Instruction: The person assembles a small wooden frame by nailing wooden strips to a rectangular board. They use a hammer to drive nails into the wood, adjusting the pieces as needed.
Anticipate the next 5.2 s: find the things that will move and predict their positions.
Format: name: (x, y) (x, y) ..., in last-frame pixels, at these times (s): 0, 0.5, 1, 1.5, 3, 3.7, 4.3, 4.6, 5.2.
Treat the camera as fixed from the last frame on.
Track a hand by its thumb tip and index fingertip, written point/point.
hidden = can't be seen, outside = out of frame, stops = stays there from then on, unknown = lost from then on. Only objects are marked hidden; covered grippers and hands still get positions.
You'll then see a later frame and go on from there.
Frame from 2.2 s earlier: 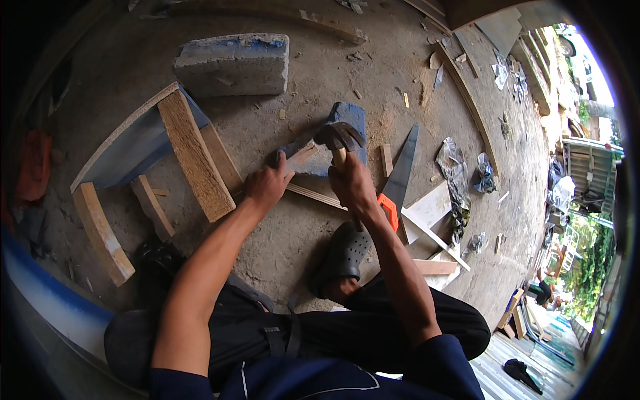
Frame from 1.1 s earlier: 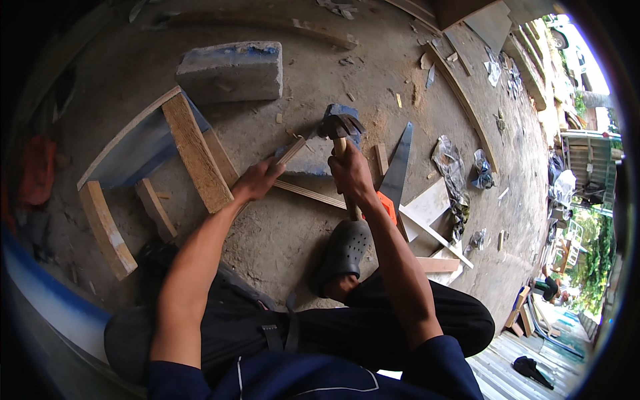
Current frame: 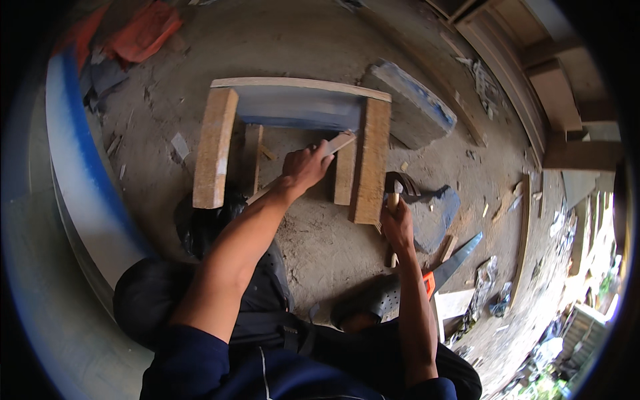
claw hammer with wooden handle: (394, 205) (404, 189) (380, 183) (372, 175) (361, 180) (360, 176) stops
left hand: (331, 155)/(323, 147) (353, 160)/(352, 143) (331, 156)/(327, 141) (337, 155)/(325, 142) (235, 198)/(225, 191) (242, 201)/(235, 200) (245, 201)/(237, 198) (244, 199)/(234, 195) (340, 162)/(331, 144)
right hand: (382, 206)/(385, 207) (394, 194)/(392, 195) (387, 194)/(380, 190) (372, 179)/(376, 182) (363, 147)/(363, 148) stops

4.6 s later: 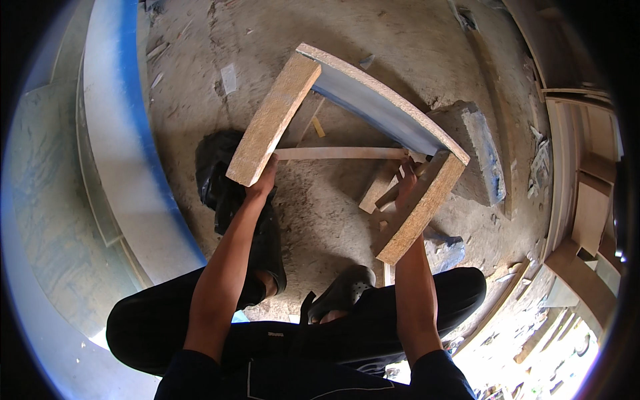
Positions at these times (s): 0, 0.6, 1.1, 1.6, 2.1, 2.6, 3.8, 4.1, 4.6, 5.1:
left hand: (275, 157)/(266, 148) (383, 166)/(383, 145) (388, 159)/(383, 146) (389, 161)/(381, 143) (386, 161)/(379, 141) (371, 153)/(377, 142) (374, 152)/(380, 142) stops
right hand: (412, 160)/(411, 158) (412, 161)/(410, 162) (413, 165)/(411, 171) (403, 180)/(402, 192) (405, 178)/(407, 184) (394, 187)/(403, 189) (402, 181)/(402, 185) (398, 182)/(397, 188) stops

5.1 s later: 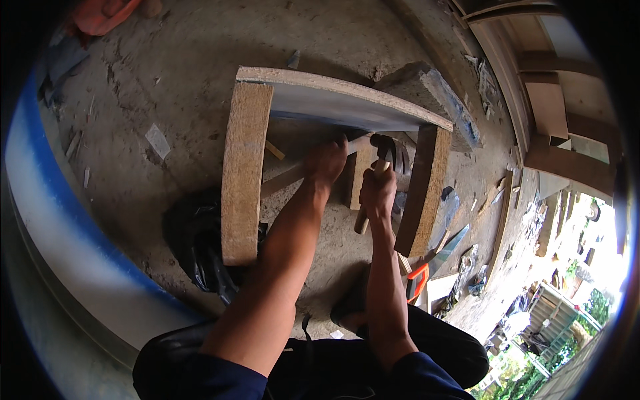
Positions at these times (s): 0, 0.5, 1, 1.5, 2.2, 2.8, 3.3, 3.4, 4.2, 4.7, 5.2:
claw hammer with wooden handle: (379, 172) (385, 177) (392, 173) (392, 176) (392, 175) (391, 174) (382, 171) (386, 174) (382, 167) stops

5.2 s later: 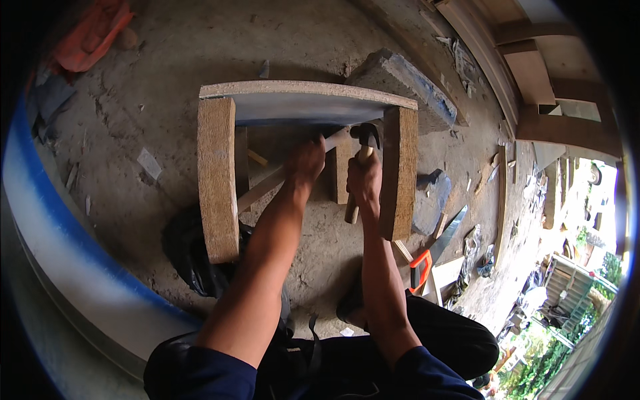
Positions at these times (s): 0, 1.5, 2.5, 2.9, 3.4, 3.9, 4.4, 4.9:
claw hammer with wooden handle: (363, 161) (368, 164) (368, 167) (386, 154) (387, 138) (380, 137) (405, 158) (426, 187)
left hand: (318, 148)/(316, 145) (317, 150)/(315, 143) (315, 152)/(314, 146) (315, 152)/(313, 149) (314, 153)/(313, 141) (311, 151)/(310, 140) (312, 149)/(309, 141) (335, 148)/(326, 121)
right hand: (357, 162)/(359, 163) (362, 162)/(365, 162) (355, 168)/(361, 173) (378, 166)/(377, 166) (386, 151)/(383, 147) (382, 146)/(382, 140) (394, 159)/(393, 154) (407, 182)/(405, 180)

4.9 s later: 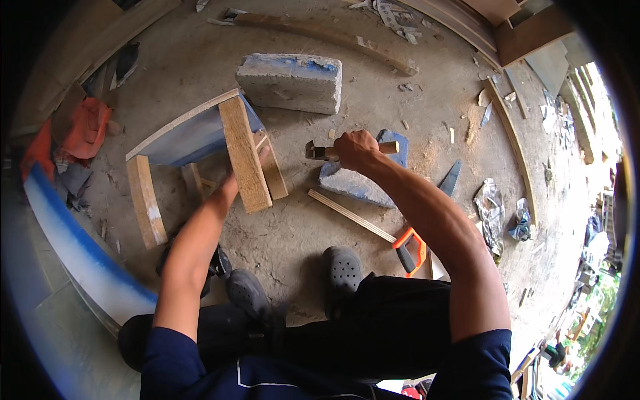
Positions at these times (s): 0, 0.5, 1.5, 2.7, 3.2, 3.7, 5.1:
claw hammer with wooden handle: (342, 152) (327, 151) (331, 152) (333, 160) stops
thin wooden strip: (238, 175) (234, 181) (229, 189) (238, 176) stops
left hand: (269, 152)/(255, 134) (274, 156)/(251, 136) (210, 233)/(195, 222) (216, 222)/(208, 214) (215, 221)/(208, 214) (209, 221)/(206, 215) (208, 211)/(211, 213)
right hand: (347, 157)/(346, 155) (329, 156)/(319, 156) (330, 160)/(335, 151) (221, 207)/(214, 201) (218, 206)/(219, 203) (220, 205)/(213, 202) (219, 205)/(214, 200)

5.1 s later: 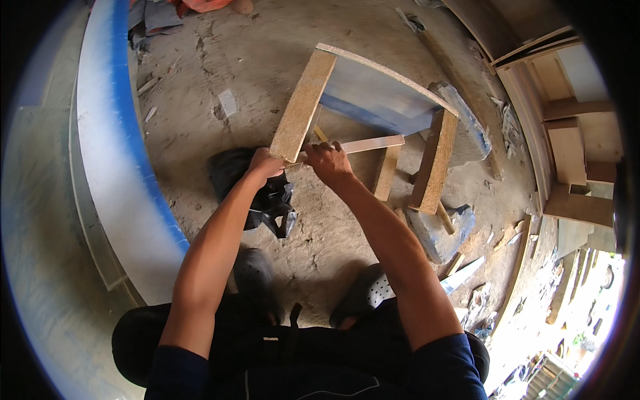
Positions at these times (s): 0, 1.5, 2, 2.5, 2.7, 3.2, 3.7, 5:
black plastic bag: (252, 190) (252, 190) (252, 190) (252, 190) (252, 190) (245, 188) (240, 187) (242, 175)
left hand: (287, 155)/(285, 158) (284, 154)/(281, 154) (281, 152)/(279, 153) (279, 151)/(274, 153) (282, 154)/(274, 150) (226, 215)/(230, 203) (210, 204)/(219, 192) (217, 160)/(214, 153)
right hand: (307, 159)/(307, 151) (340, 180)/(347, 152) (365, 195)/(374, 169) (358, 186)/(365, 165) (317, 184)/(320, 171) (276, 194)/(278, 190) (242, 204)/(241, 196) (250, 194)/(248, 189)

